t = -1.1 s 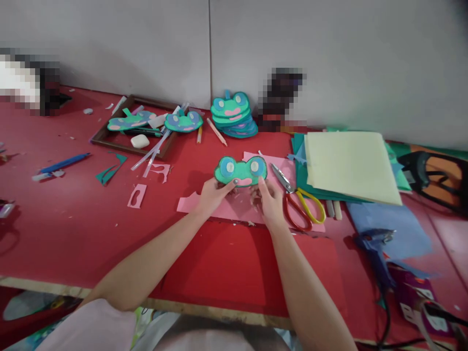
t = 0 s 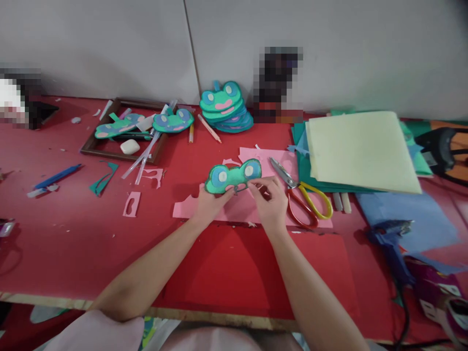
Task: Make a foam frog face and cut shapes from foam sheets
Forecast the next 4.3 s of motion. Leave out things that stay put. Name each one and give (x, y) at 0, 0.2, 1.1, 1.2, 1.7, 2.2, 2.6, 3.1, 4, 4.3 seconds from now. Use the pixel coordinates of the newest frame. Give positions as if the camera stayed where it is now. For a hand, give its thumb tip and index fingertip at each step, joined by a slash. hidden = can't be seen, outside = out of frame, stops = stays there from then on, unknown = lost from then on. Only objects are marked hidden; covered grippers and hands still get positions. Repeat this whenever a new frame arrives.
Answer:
left hand: (236, 188)/(234, 182) (235, 189)/(233, 181) (236, 187)/(235, 186) (235, 188)/(234, 186) (233, 185)/(234, 182) (232, 183)/(234, 184) (234, 188)/(234, 183) (224, 181)/(217, 167) (214, 178)/(212, 166) (213, 181)/(214, 167)
right hand: (252, 184)/(251, 183) (248, 184)/(246, 184) (285, 174)/(287, 166) (281, 175)/(281, 166) (243, 186)/(242, 190) (244, 186)/(242, 186) (241, 185)/(240, 184) (256, 182)/(260, 171) (281, 183)/(303, 163) unknown

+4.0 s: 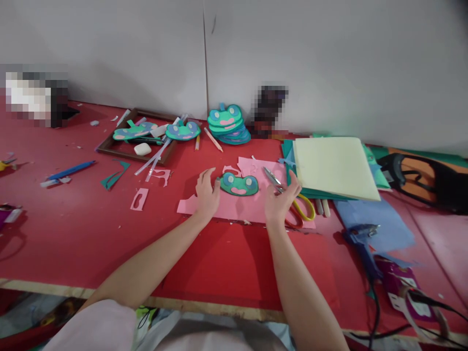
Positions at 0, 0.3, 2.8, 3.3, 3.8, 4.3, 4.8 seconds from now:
left hand: (217, 179)/(216, 169) (216, 182)/(218, 171) (238, 215)/(243, 217) (247, 217)/(251, 217) (245, 206)/(251, 204) (239, 197)/(245, 194) (229, 184)/(234, 185)

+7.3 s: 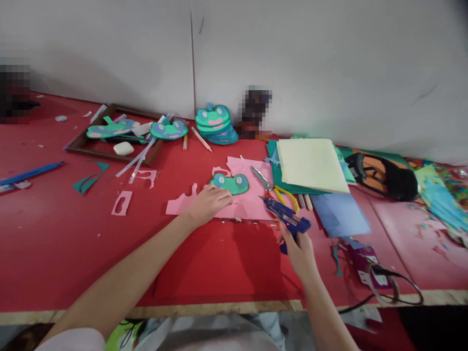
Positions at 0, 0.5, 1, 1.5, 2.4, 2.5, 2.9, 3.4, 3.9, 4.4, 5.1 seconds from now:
blue hot glue gun: (289, 218) (270, 214) (256, 213) (255, 213) (260, 215) (261, 215) (263, 216) (264, 217) (261, 216) (253, 218) (252, 218)
left hand: (227, 202)/(229, 204) (221, 211)/(226, 206) (220, 209)/(225, 207) (221, 210)/(224, 208) (222, 211)/(222, 210) (222, 211)/(221, 210) (222, 210)/(220, 211) (221, 211)/(221, 211) (221, 212)/(221, 211) (222, 208)/(220, 211) (222, 207)/(220, 211)
right hand: (281, 225)/(278, 228) (269, 219)/(260, 227) (254, 219)/(251, 233) (252, 219)/(253, 235) (256, 223)/(257, 231) (257, 223)/(258, 230) (260, 224)/(259, 231) (259, 223)/(264, 235) (256, 223)/(259, 231) (250, 225)/(252, 232) (249, 226)/(251, 232)

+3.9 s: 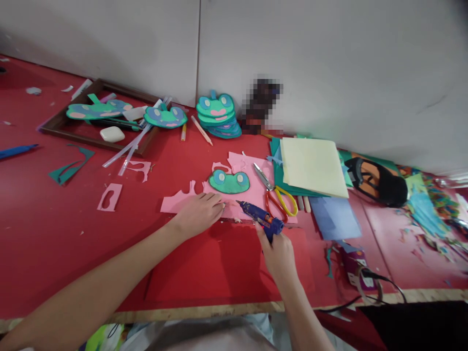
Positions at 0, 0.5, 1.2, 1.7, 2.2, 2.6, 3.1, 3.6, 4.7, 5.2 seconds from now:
blue hot glue gun: (263, 218) (255, 220) (253, 220) (254, 220) (253, 220) (253, 221) (262, 222) hidden (320, 221) (320, 221)

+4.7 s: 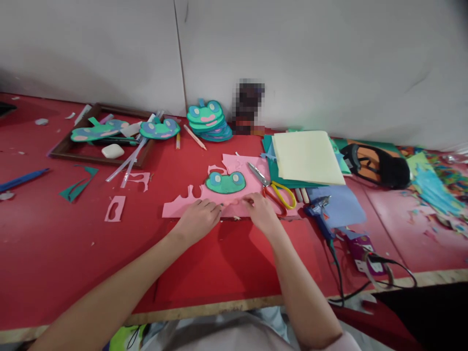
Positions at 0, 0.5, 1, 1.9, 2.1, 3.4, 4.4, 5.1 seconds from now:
small pink foam mouth piece: (229, 203) (231, 201) (230, 201) (233, 190) (232, 191) (225, 196) stops
left hand: (219, 213)/(219, 210) (219, 210)/(219, 209) (219, 211)/(220, 207) (212, 202)/(217, 194) (212, 201)/(217, 194) (212, 201)/(215, 198) (211, 202)/(216, 200) (210, 202)/(217, 203)
right hand: (247, 200)/(241, 199) (240, 196)/(239, 203) (240, 197)/(238, 202) (242, 189)/(241, 195) (241, 189)/(241, 195) (235, 194)/(235, 200) (233, 194)/(232, 200) (237, 193)/(235, 190)

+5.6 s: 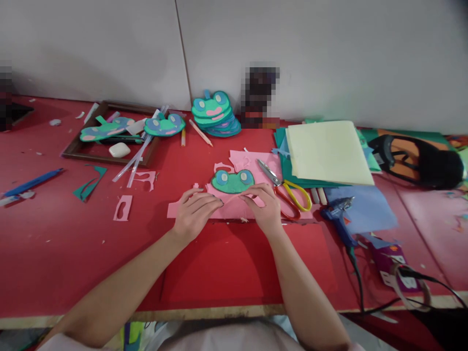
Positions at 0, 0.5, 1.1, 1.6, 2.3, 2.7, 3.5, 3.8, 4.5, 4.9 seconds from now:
small pink foam mouth piece: (232, 197) (231, 197) (239, 186) (243, 177) (243, 177) (242, 178) (236, 188) stops
left hand: (214, 205)/(222, 204) (214, 201)/(217, 201) (215, 191)/(218, 188) (233, 191)/(233, 189) (245, 214)/(243, 218) (224, 187)/(221, 190) (226, 187)/(226, 189) (225, 188)/(226, 191) (227, 189)/(225, 192) (229, 193)/(229, 184)
right hand: (244, 195)/(241, 195) (247, 199)/(240, 199) (248, 187)/(249, 188) (249, 180)/(249, 181) (250, 181)/(249, 181) (249, 181)/(248, 182) (244, 187)/(244, 187) stops

